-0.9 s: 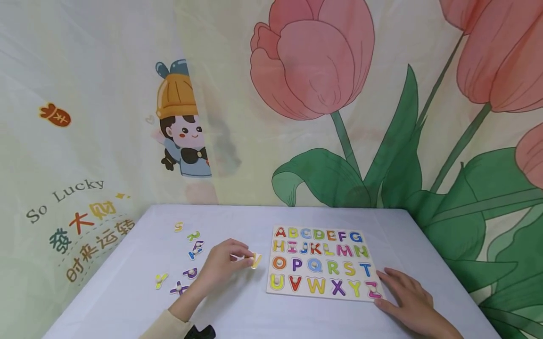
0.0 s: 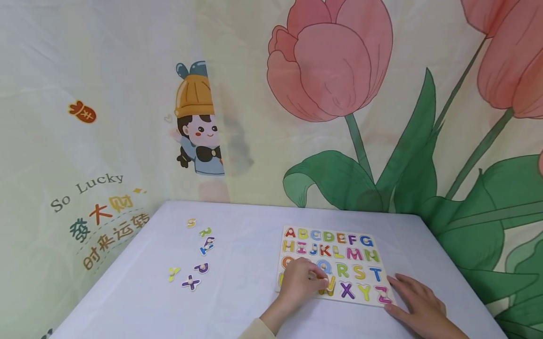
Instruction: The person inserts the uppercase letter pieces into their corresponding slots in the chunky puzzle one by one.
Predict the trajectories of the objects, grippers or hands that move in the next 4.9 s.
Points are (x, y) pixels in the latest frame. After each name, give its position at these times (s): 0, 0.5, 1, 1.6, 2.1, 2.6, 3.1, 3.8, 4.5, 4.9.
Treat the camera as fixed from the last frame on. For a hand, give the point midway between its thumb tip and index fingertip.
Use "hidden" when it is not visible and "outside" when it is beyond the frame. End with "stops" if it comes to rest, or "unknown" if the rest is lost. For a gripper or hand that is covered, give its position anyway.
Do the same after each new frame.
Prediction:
purple letter P piece: (201, 268) (201, 268) (201, 268) (201, 268) (202, 268) (203, 267) (204, 266) (218, 259) (279, 257) (301, 264)
left hand: (327, 284) (327, 288) (326, 290) (307, 278) (228, 258) (198, 265) (201, 267) (216, 260) (278, 259) (300, 262)

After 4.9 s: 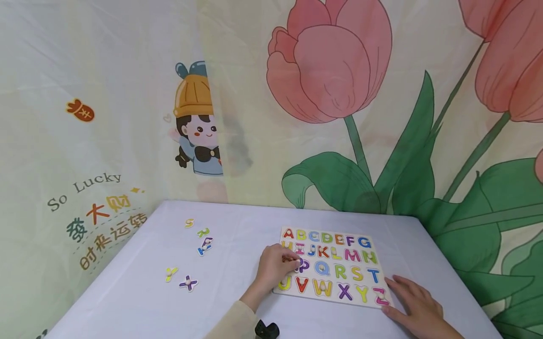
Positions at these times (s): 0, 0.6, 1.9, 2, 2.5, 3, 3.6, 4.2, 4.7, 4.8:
purple letter X piece: (188, 283) (188, 283) (188, 283) (188, 283) (188, 283) (189, 283) (195, 282) (198, 272) stops
left hand: (299, 263) (303, 265) (288, 262) (278, 261) (208, 264) (184, 283) (190, 284) (195, 273) stops

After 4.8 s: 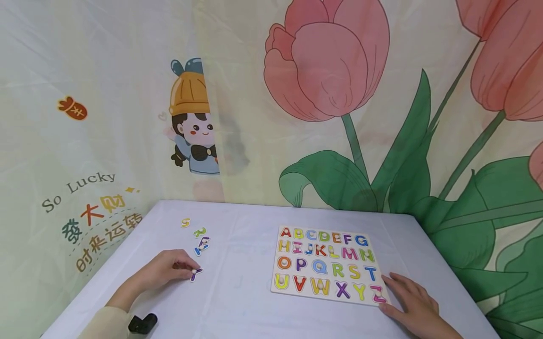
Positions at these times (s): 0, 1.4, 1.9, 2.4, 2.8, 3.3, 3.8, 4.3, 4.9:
purple letter X piece: (195, 273) (283, 270) (329, 284) (342, 289) stops
left hand: (193, 273) (282, 269) (330, 284) (344, 288) (346, 290) (304, 272) (203, 262) (164, 273) (171, 273)

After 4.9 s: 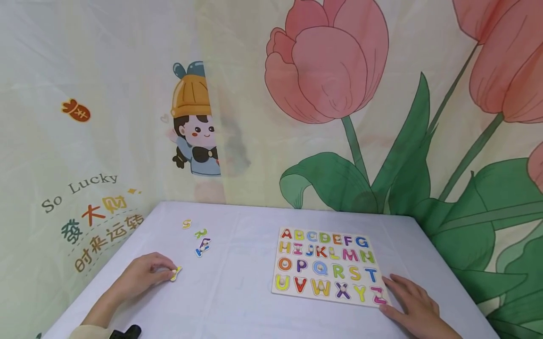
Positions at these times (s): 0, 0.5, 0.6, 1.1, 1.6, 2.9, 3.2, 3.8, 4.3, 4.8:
yellow letter Y piece: (176, 273) (233, 262) (247, 261) (316, 278) (343, 285) (360, 293) stops
left hand: (172, 274) (230, 263) (244, 263) (315, 277) (343, 284) (363, 295) (362, 295) (295, 256) (204, 243) (199, 251)

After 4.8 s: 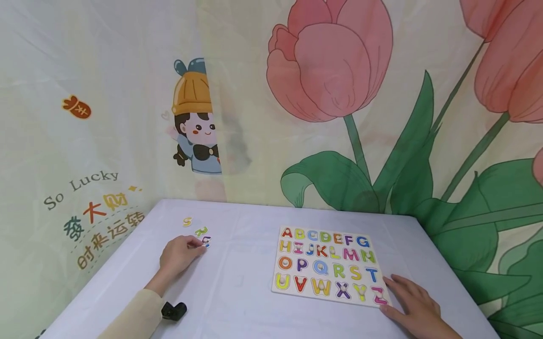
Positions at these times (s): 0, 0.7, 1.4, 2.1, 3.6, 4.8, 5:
blue letter T piece: (203, 249) (221, 251) (221, 254) (238, 247) (372, 273) stops
left hand: (199, 250) (218, 251) (216, 256) (236, 251) (372, 273) (365, 270) (338, 260)

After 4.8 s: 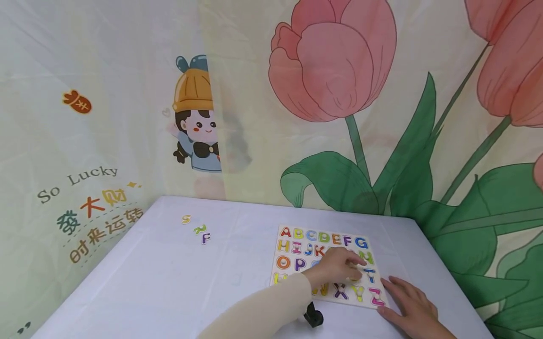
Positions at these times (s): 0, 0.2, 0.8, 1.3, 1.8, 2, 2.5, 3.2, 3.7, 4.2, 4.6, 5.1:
purple letter F piece: (206, 238) (206, 238) (206, 237) (206, 235) (211, 233) (223, 231) (283, 229) (336, 236) (347, 238) stops
left hand: (363, 271) (337, 260) (220, 232) (203, 238) (208, 236) (221, 233) (279, 231) (335, 238) (348, 238) (349, 239) (348, 240) (331, 229)

